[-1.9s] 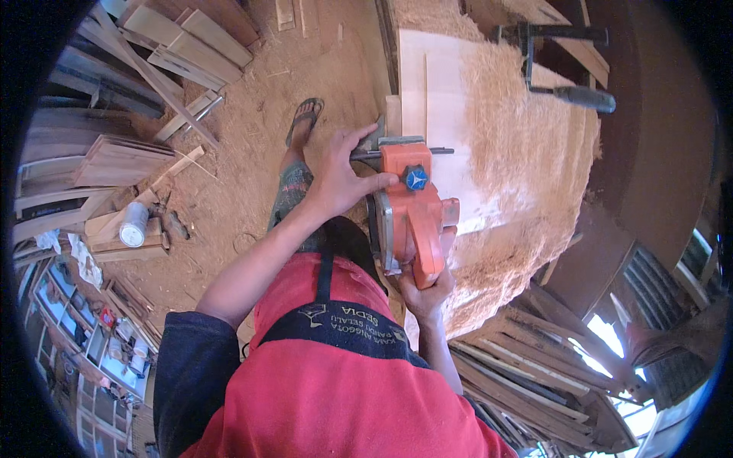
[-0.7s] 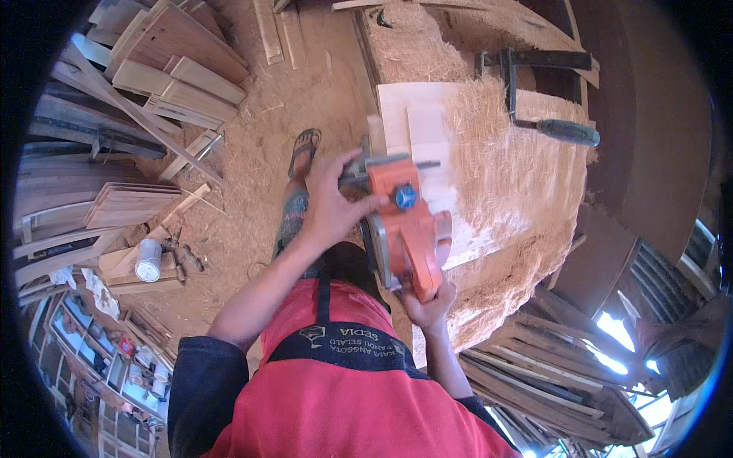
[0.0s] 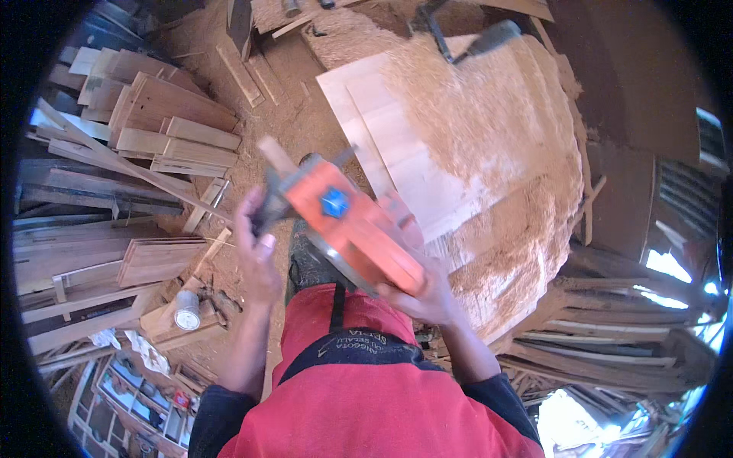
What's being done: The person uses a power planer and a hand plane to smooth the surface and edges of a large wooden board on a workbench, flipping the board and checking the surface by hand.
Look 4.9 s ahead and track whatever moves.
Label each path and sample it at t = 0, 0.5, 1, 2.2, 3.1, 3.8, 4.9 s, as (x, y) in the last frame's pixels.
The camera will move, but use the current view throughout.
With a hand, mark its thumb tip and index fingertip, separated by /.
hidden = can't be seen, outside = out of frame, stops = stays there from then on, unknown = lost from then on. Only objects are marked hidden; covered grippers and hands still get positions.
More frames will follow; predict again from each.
orange power planer: (349, 229) (509, 322) (513, 308) (509, 316) stops
metal F-clamp with blue handle: (452, 40) (452, 40) (452, 40) (456, 7) (450, 15) (429, 12) (318, 20)
left hand: (267, 232)/(254, 187) (366, 286)/(366, 276) (358, 274)/(356, 262) (438, 5)/outside (446, 21)/(438, 21) (417, 10)/(423, 7) (306, 10)/(300, 13)
right hand: (378, 293)/(383, 256) (512, 337)/(511, 335) (511, 315)/(519, 310) (473, 7)/(471, 17) (448, 18)/(455, 29) (448, 31)/(461, 24) (405, 235)/(414, 244)

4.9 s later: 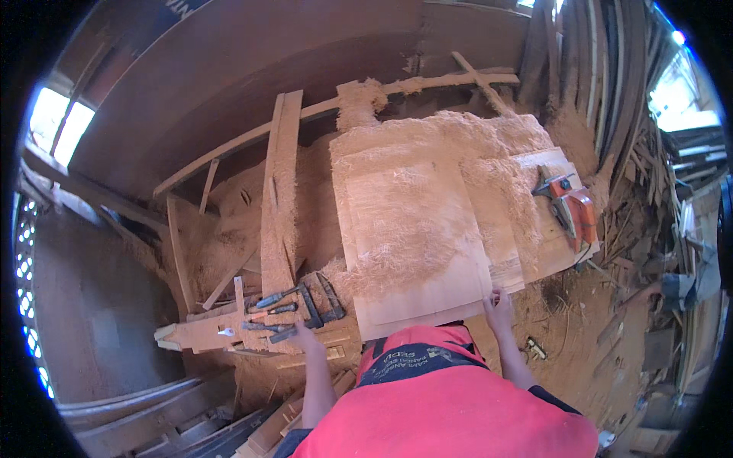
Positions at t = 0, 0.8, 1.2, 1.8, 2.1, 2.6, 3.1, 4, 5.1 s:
large pale wooden board: (415, 243) (482, 199) (542, 234) (506, 229) (449, 318) (490, 289) (484, 281) (432, 331) (442, 265)
left hand: (296, 319)/(295, 321) (541, 302)/(526, 254) (575, 284)/(574, 252) (456, 296)/(459, 300) (443, 320)/(466, 304) (353, 311)/(329, 301) (405, 304)/(385, 300) (360, 377)/(360, 383) (368, 320)/(358, 318)
right hand: (486, 298)/(495, 291) (490, 314)/(495, 295) (558, 315)/(566, 270) (562, 323)/(568, 286) (559, 371)/(558, 348) (594, 306)/(595, 287) (573, 241)/(573, 237) (507, 346)/(506, 345) (519, 290)/(519, 276)

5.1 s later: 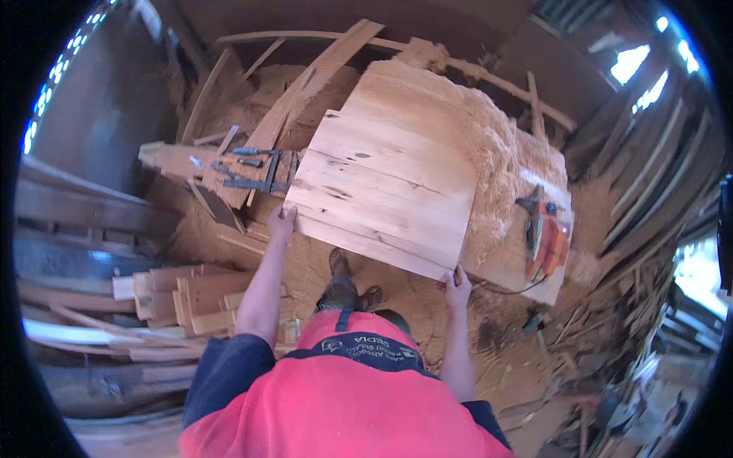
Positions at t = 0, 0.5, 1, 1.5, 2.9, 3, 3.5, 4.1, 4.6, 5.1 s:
metal F-clamp with blue handle: (266, 172) (266, 172) (266, 172) (266, 172) (279, 159) (283, 157) (286, 155) (302, 147) (305, 144) (296, 136)
left hand: (296, 209)/(289, 205) (289, 204)/(283, 200) (297, 210)/(297, 210) (300, 210)/(294, 215) (259, 142)/(256, 150) (261, 139)/(259, 146) (272, 140)/(270, 146) (298, 133)/(293, 138) (302, 134)/(297, 136) (297, 133)/(290, 135)
right hand: (449, 274)/(456, 263) (450, 265)/(451, 258) (464, 269)/(461, 268) (468, 274)/(466, 274) (277, 130)/(275, 128) (286, 116)/(283, 114) (291, 114)/(286, 114) (299, 144)/(308, 130) (312, 142)/(330, 127) (300, 130)/(320, 119)

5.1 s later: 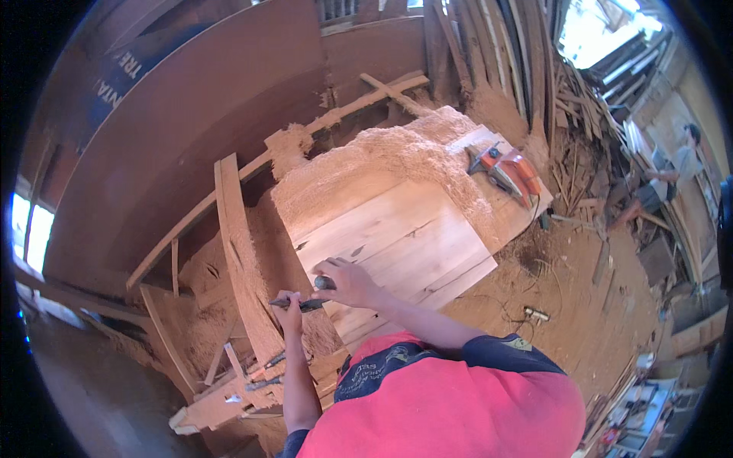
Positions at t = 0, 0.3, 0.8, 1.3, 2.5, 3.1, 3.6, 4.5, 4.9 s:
orange power planer: (510, 174) (510, 174) (510, 174) (510, 174) (510, 171) (534, 263) (525, 303) (485, 274) (416, 325)
left hand: (297, 294)/(294, 301) (297, 293)/(296, 300) (300, 302)/(288, 307) (328, 270)/(327, 287) (299, 292)/(303, 299) (556, 261)/(555, 239) (535, 296)/(525, 288) (472, 298)/(453, 319) (397, 348)/(383, 361)
right hand: (315, 295)/(318, 271) (322, 294)/(320, 271) (320, 293)/(328, 275) (465, 251)/(470, 246) (514, 177)/(513, 176) (549, 231)/(541, 246) (536, 283)/(519, 278) (511, 268)/(508, 260) (443, 322)/(432, 314)

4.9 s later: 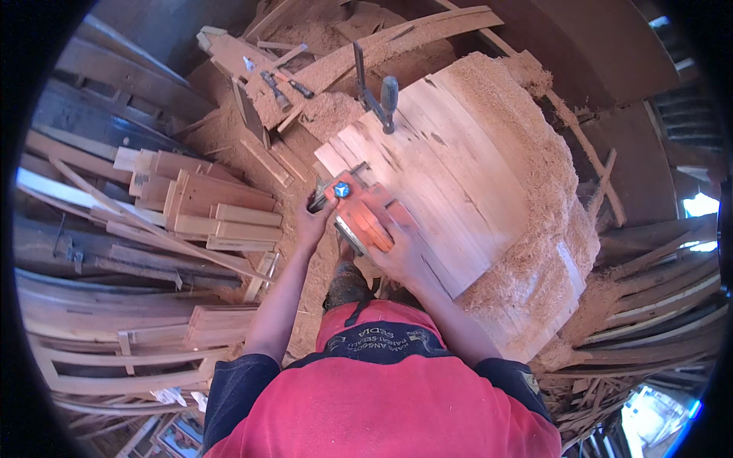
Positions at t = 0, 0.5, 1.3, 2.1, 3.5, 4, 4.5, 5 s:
orange power planer: (364, 216) (304, 152) (428, 295) (327, 170) (322, 167) (459, 328) (365, 216) (327, 179)
left hand: (335, 201)/(318, 192) (271, 145)/(270, 143) (396, 280)/(373, 264) (292, 160)/(283, 157) (290, 155)/(278, 154) (424, 315)/(401, 295) (334, 204)/(314, 194) (292, 167)/(286, 164)
right hand: (371, 244)/(380, 230) (306, 176)/(320, 169) (437, 328)/(443, 313) (328, 200)/(342, 186) (324, 191)/(335, 180) (459, 354)/(469, 340) (369, 244)/(382, 228) (333, 207)/(345, 197)

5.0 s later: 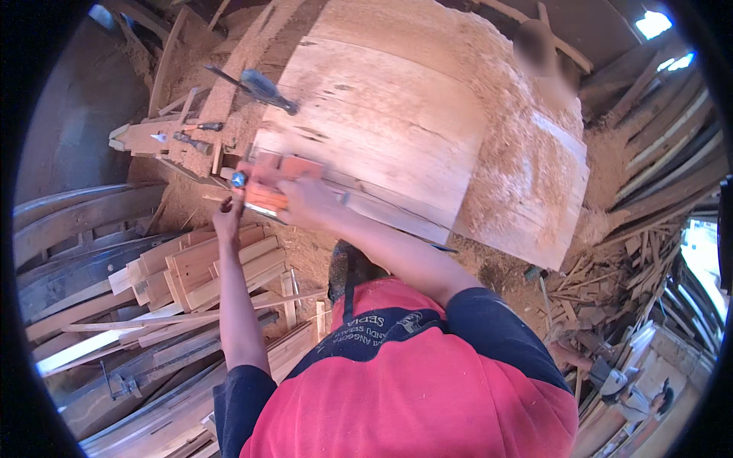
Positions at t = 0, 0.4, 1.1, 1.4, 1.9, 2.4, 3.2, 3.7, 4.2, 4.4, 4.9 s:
orange power planer: (271, 185) (459, 253) (249, 178) (274, 180) (470, 258) (321, 202) (391, 226) (431, 242) (287, 186) (234, 175) (392, 226)
left hand: (242, 193)/(237, 193) (422, 256)/(390, 247) (223, 189)/(216, 194) (241, 187)/(238, 192) (434, 262)/(404, 253) (279, 207)/(273, 207) (344, 228)/(328, 227) (389, 246)/(366, 244) (254, 194)/(249, 199) (208, 187)/(211, 188) (349, 232)/(331, 233)
right hand: (283, 209)/(290, 193) (476, 277)/(479, 258) (250, 200)/(256, 184) (278, 205)/(287, 188) (490, 283)/(491, 264) (332, 231)/(336, 214) (409, 258)/(416, 238) (450, 273)/(458, 257) (291, 211)/(296, 196) (238, 198)/(243, 181) (412, 260)/(417, 240)

